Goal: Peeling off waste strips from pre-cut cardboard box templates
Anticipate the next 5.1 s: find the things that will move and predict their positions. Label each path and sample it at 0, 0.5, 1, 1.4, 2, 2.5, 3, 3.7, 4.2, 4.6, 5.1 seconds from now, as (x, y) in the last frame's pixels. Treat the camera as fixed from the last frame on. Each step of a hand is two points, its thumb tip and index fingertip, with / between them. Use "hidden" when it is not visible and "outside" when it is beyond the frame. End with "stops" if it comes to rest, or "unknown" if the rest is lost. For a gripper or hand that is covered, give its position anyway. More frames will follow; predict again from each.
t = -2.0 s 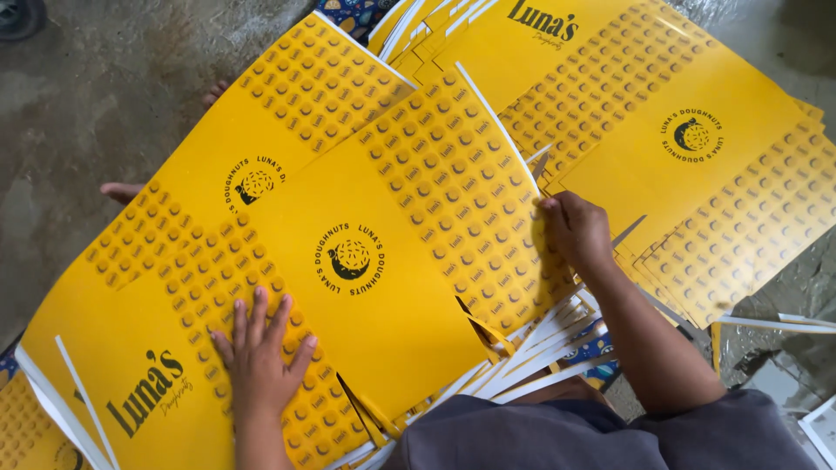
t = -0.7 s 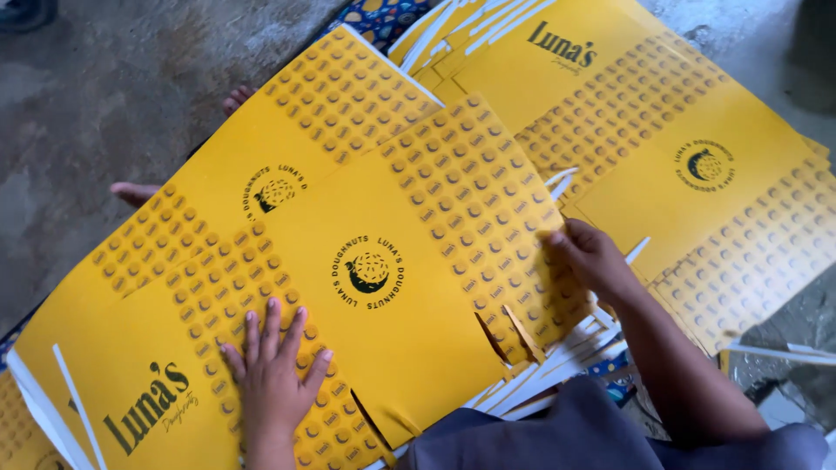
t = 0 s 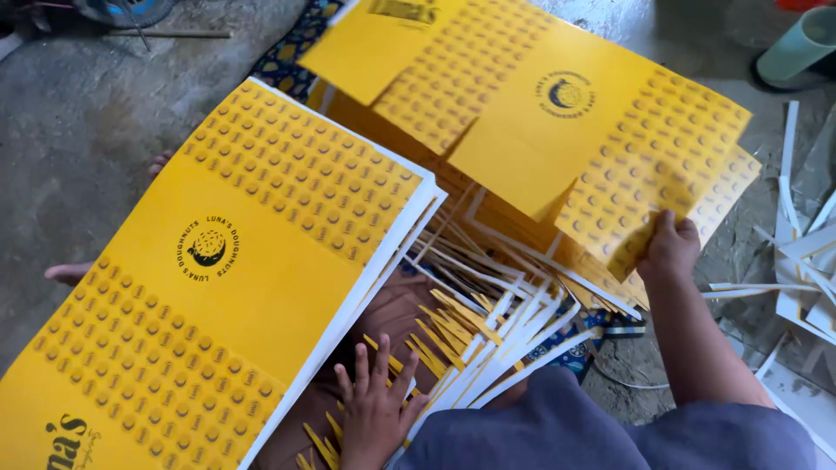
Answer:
yellow Luna's box template: (529, 91) (553, 130) outside stops
yellow Luna's box template: (183, 277) (183, 277) (183, 277) (183, 277) (201, 303) (156, 358) (226, 280) (250, 253) (242, 260) (234, 267) (235, 260)
left hand: (428, 398)/(416, 353) (406, 390)/(390, 355) (275, 449)/(225, 434) outside outside outside outside outside outside outside outside
right hand: (664, 208)/(661, 214) (650, 233)/(705, 222) (574, 235)/(603, 210) (379, 295)/(348, 268) (330, 389)/(269, 380) (284, 357)/(273, 363) (338, 329)/(319, 316) (231, 399)/(201, 372) (233, 393)/(203, 368) (229, 399)/(199, 374) (221, 403)/(200, 368)

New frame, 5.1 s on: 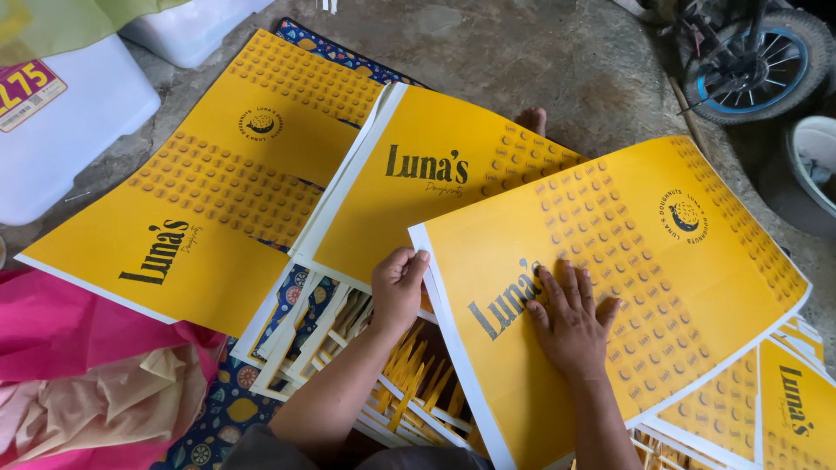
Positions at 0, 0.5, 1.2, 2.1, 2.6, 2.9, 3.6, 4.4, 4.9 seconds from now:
yellow Luna's box template: (617, 268) (616, 266) (618, 265) (622, 267) (628, 267) (640, 283) (656, 295) (680, 332) (670, 338)
long white cardboard waste strip: (455, 346) (446, 346) (440, 328) (443, 343) (446, 357) (448, 345) (400, 332) (500, 366) (478, 380)
left hand: (419, 255)/(422, 272) (410, 247)/(416, 265) (378, 231)/(392, 238) (426, 340)/(414, 311) (442, 341)/(433, 363) (443, 343)/(436, 328) (402, 337)/(411, 353) (527, 338)/(524, 305) (552, 312)/(551, 272)
right hand: (528, 299)/(542, 268) (520, 296)/(532, 265) (519, 293)/(532, 263) (522, 285)/(532, 256) (525, 282)/(536, 253) (533, 270)/(547, 244) (569, 303)/(581, 276) (536, 374)/(521, 372) (521, 386)/(506, 389)

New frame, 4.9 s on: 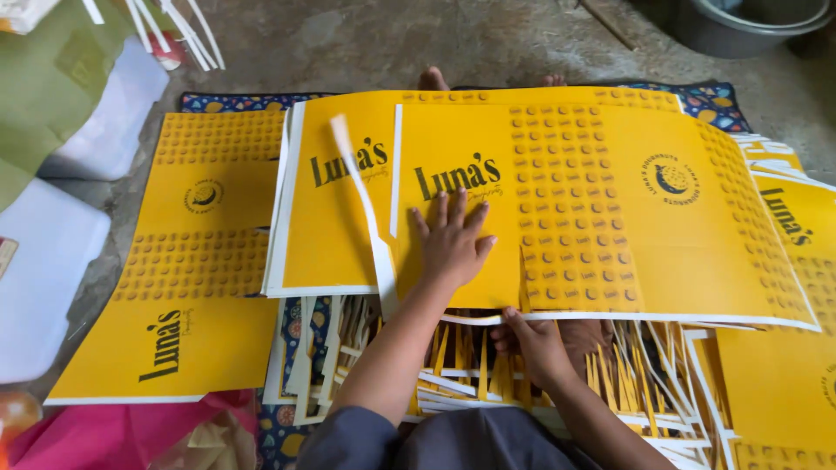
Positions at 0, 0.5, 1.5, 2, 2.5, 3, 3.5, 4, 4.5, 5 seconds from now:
yellow Luna's box template: (607, 206) (609, 205) (609, 214) (616, 223) (625, 239) (626, 254) (590, 252) (571, 252) (600, 249) (591, 249)
long white cardboard waste strip: (470, 320) (504, 317) (559, 320) (532, 333) (617, 360) (610, 395) (595, 378) (577, 433) (561, 425) (597, 440)
left hand: (496, 232)/(484, 198) (489, 233)/(482, 203) (489, 237)/(482, 205) (487, 241)/(483, 210) (485, 242)/(480, 212) (483, 248)/(482, 218) (439, 235)/(446, 213) (425, 232)/(428, 212) (599, 313)/(583, 265) (589, 315)/(573, 264)
right hand: (508, 308)/(498, 317) (591, 309)/(568, 319) (665, 318)/(650, 329) (650, 339)/(627, 361) (660, 364)/(639, 382) (641, 391)/(627, 418) (693, 409)/(648, 403) (706, 425)/(672, 439) (705, 426)/(680, 432) (705, 431)/(689, 448)

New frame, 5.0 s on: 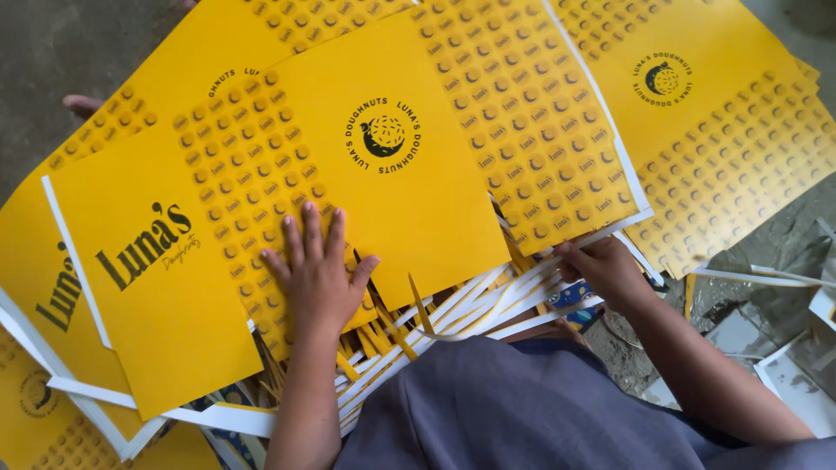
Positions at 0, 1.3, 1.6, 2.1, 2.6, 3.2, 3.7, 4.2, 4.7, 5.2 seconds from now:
yellow Luna's box template: (333, 189) (223, 195) (186, 205) (184, 212) (191, 215) (189, 212) (185, 214) (189, 210) stops
thin white cardboard waste strip: hidden (484, 204) (444, 235) (446, 238) (501, 278) (448, 196) (455, 182) (452, 186) (456, 182) (476, 178)
left hand: (377, 252)/(337, 212) (322, 230)/(280, 188) (342, 210)/(303, 172) (339, 211)/(300, 174) (338, 217)/(302, 177) (341, 221)/(304, 181) (340, 223)/(305, 184) (339, 225)/(305, 187) (343, 229)/(311, 189) (343, 233)/(312, 192)
right hand: (559, 243)/(559, 264) (481, 306)/(482, 306) (422, 338)/(435, 345) (434, 328)/(451, 340) (494, 298)/(503, 309) (430, 267)/(437, 250) (455, 264)/(465, 271) (438, 217)/(439, 229) (436, 232)/(446, 238) (462, 220)/(470, 228)

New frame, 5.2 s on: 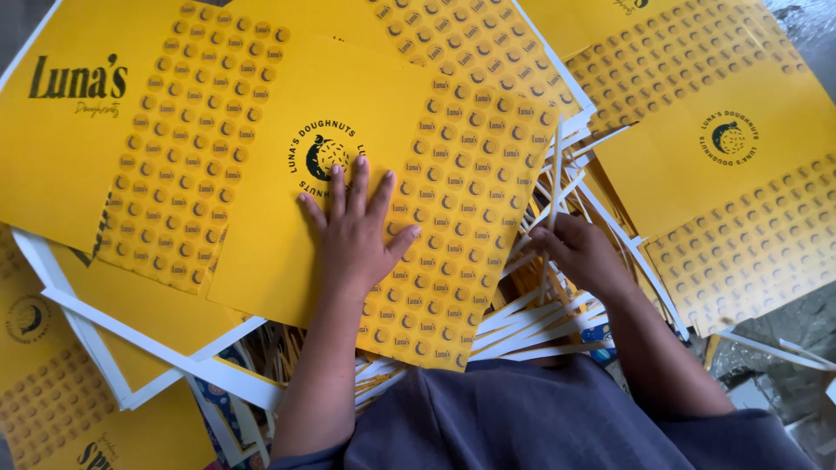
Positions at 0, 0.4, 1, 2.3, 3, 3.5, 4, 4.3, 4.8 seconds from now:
yellow Luna's box template: (272, 167) (271, 165) (270, 162) (304, 128) outside outside outside (448, 149) (448, 149)
left hand: (418, 224)/(391, 175) (418, 224)/(390, 175) (417, 223)/(389, 174) (424, 241)/(403, 189) (541, 254)/(555, 212) (528, 249)/(540, 208) (484, 254)/(477, 210) (340, 270)/(310, 237) (277, 310)/(226, 273)
right hand: (532, 235)/(535, 244) (545, 226)/(551, 213) (518, 239)/(523, 218) (533, 198)/(555, 153) (814, 286)/outside (767, 303)/(816, 297) (692, 253)/(721, 234) (662, 240)/(693, 216) (382, 232)/(360, 198)

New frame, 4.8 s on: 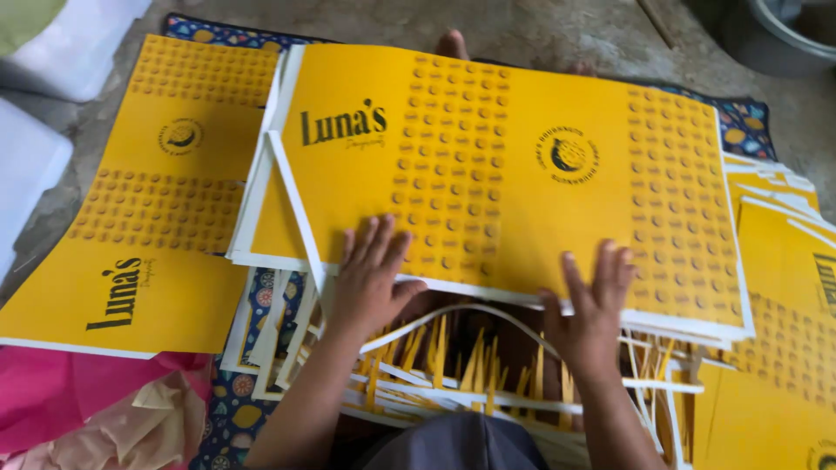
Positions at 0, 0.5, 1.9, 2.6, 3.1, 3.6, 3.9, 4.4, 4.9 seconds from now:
yellow Luna's box template: (503, 176) (508, 181) (552, 168) (598, 205) (609, 207) (618, 207) (620, 203) (610, 198) (608, 195)
long white cardboard waste strip: hidden hidden hidden hidden (428, 273) (425, 269) (425, 266) (415, 263) (409, 235)
left hand: (428, 284)/(410, 228) (418, 284)/(404, 228) (312, 269)/(284, 237) (415, 306)/(410, 280) (398, 153)/(374, 126) (396, 150)/(390, 131) (391, 151)/(378, 123) (374, 147)/(366, 126) (343, 145)/(325, 129)
right hand: (545, 291)/(565, 258) (489, 289)/(498, 241) (671, 273)/(648, 266) (587, 280)/(584, 259) (498, 280)/(509, 235) (499, 278)/(510, 235) (500, 278)/(510, 237) (488, 264)/(501, 227) (479, 246)/(498, 214)

